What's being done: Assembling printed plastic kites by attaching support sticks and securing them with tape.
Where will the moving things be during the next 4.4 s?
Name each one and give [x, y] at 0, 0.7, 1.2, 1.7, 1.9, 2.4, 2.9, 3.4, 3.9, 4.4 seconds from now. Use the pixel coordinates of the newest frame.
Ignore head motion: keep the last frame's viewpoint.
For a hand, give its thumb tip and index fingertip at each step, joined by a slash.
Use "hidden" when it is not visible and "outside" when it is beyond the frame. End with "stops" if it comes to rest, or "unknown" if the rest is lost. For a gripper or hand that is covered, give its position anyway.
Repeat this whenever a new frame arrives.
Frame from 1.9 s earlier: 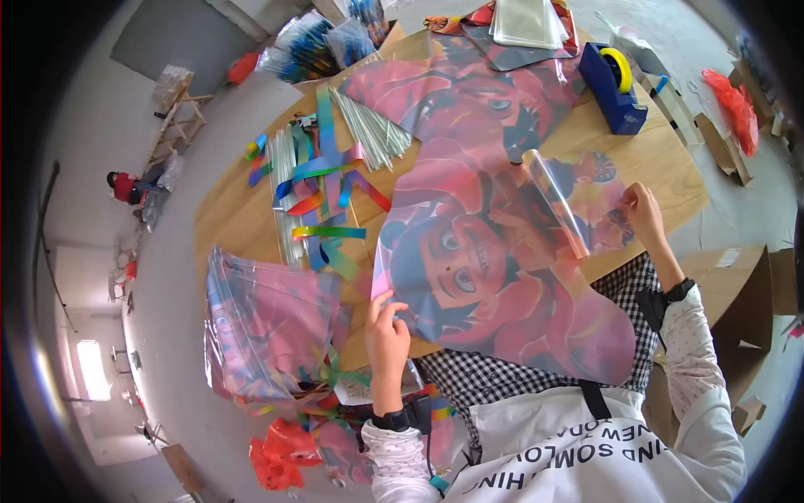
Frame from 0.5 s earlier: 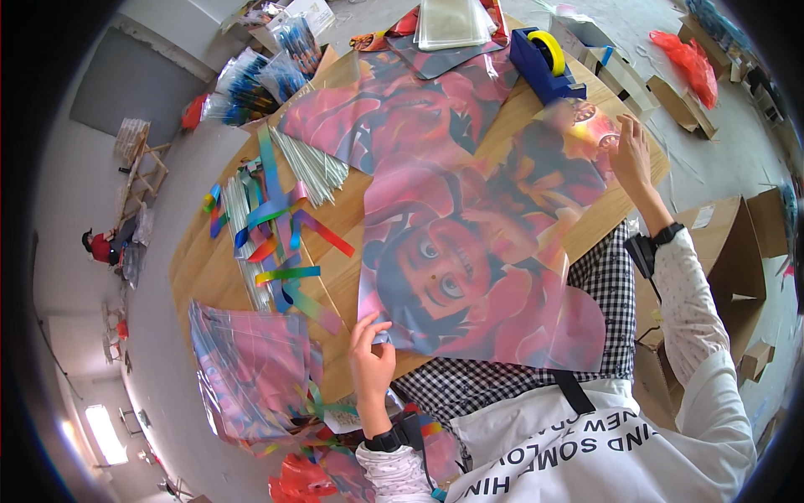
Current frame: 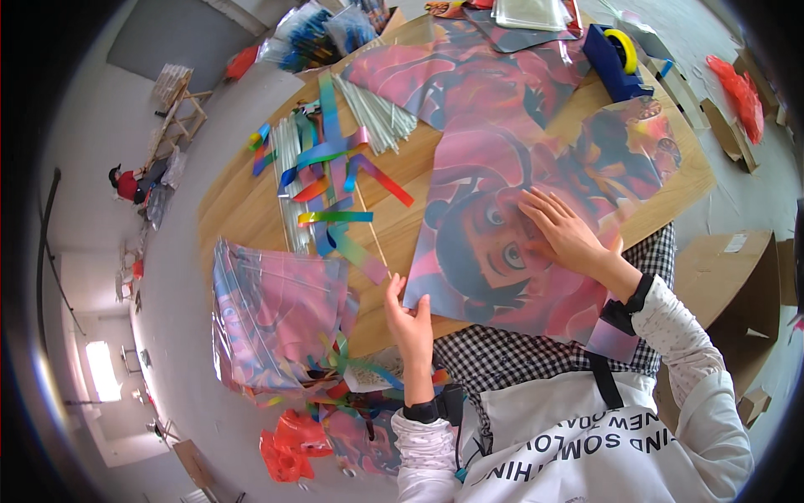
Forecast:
thin white support stick: hidden hidden hidden hidden [295, 183] [281, 231] [476, 242] [530, 235] [489, 273] [477, 378]
left hand: [424, 295]/[395, 275] [492, 276]/[466, 245] [457, 258]/[442, 240] [318, 234]/[313, 242] [315, 233]/[313, 239] [282, 288]/[288, 293] [557, 393]/[554, 388] [403, 359]/[397, 356] [398, 353]/[394, 355] [362, 380]/[367, 369]
right hand: [530, 248]/[524, 206] [534, 238]/[524, 199] [523, 268]/[509, 227] [520, 270]/[510, 231] [521, 270]/[510, 232] [519, 272]/[508, 233] [531, 348]/[512, 330] [616, 333]/[604, 336] [600, 349]/[589, 351] [596, 376]/[580, 371]

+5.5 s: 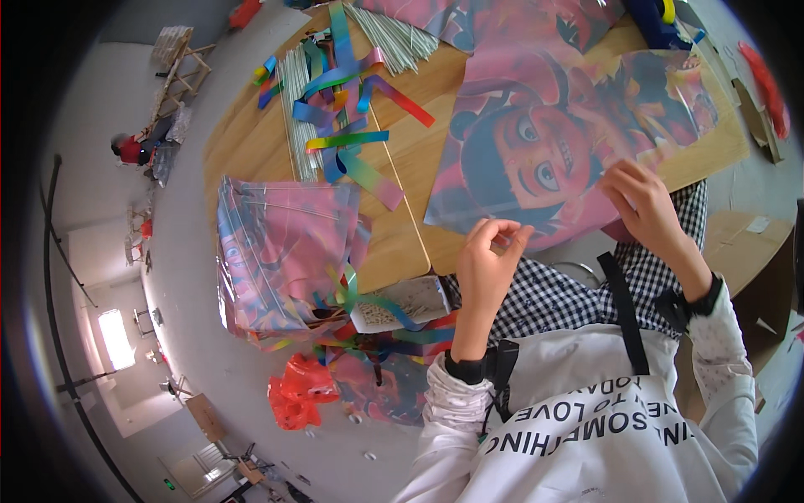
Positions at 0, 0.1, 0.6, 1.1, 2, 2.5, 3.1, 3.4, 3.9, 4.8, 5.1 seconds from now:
thin white support stick: [553, 207] [539, 162] [544, 172] [543, 168] [539, 168] stops
left hand: [524, 232]/[512, 227] [516, 213]/[504, 209] [503, 203]/[502, 189] [502, 205]/[502, 187] [496, 210]/[499, 189] stops
right hand: [607, 197]/[607, 190] [611, 161]/[611, 154] [601, 154]/[596, 148] [600, 150]/[595, 143] [543, 175]/[540, 169] [538, 165]/[536, 158] [540, 163]/[537, 158] [542, 167]/[536, 159] stops

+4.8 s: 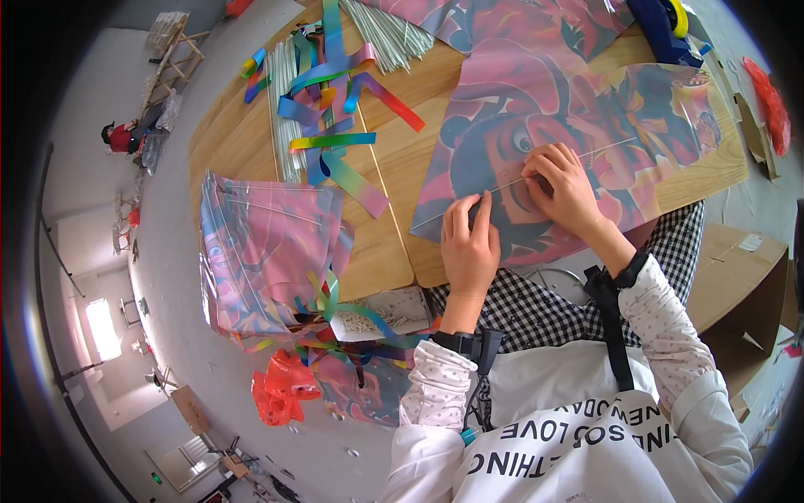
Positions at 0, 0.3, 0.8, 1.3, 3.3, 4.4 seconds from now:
right hand: [532, 183]/[534, 175] [533, 183]/[533, 174] [529, 183]/[529, 176] [528, 182]/[527, 175] [534, 177]/[537, 172] [549, 174]/[540, 166]

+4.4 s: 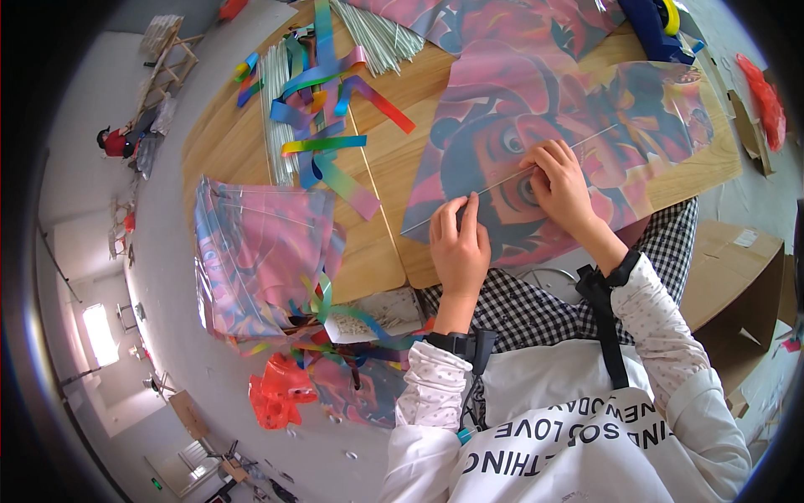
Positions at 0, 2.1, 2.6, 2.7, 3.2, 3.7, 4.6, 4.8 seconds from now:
strip of clear tape: hidden hidden [665, 41] [660, 37] [696, 61] [704, 153] [647, 164] [573, 167]
left hand: [469, 220]/[475, 197] [462, 221]/[460, 193] [601, 185]/[606, 146] [619, 183]/[626, 150] [682, 159]/[684, 132] [659, 51]/[666, 62] [391, 63]/[368, 39] [325, 215]/[313, 186]
right hand: [539, 173]/[530, 166] [710, 119]/[707, 94] [666, 41]/[668, 56] [663, 39]/[663, 53] [712, 102]/[703, 111] [717, 294]/[718, 306] [720, 248]/[727, 239] [693, 195]/[694, 185]

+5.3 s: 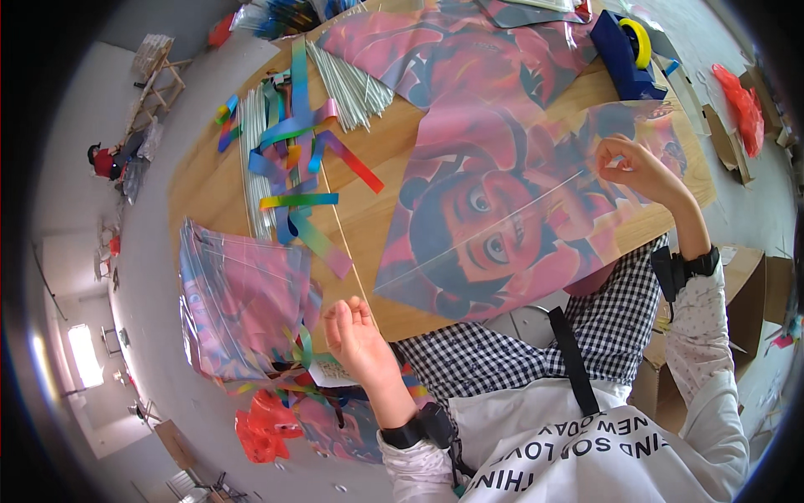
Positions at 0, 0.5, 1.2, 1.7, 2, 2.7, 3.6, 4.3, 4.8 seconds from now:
left hand: [337, 307]/[339, 306] [357, 298]/[358, 299] stops
right hand: [601, 176]/[602, 171] [603, 174]/[592, 157] [594, 172]/[587, 153] stops

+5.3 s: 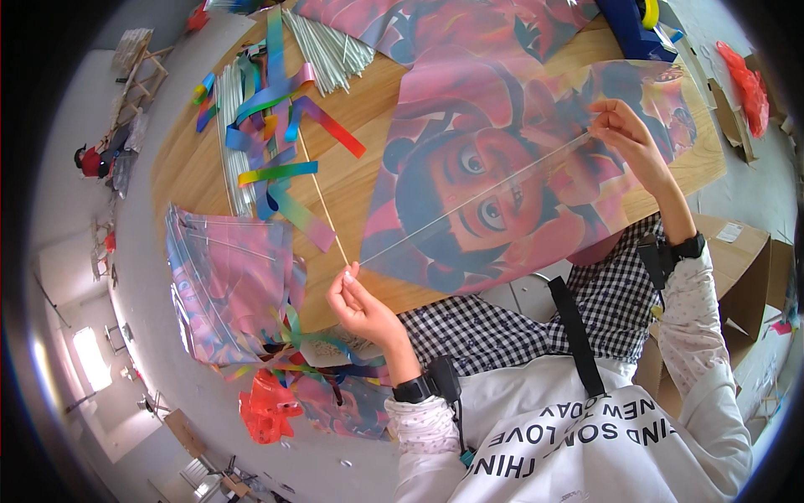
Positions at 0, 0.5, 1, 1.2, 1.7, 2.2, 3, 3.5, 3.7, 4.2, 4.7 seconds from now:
left hand: [346, 278]/[346, 274] [347, 279]/[347, 275] [347, 278]/[346, 273] [344, 277]/[345, 273] [350, 265]/[351, 270] [359, 263]/[357, 269] [363, 263]/[361, 268] [365, 262]/[363, 264] stops

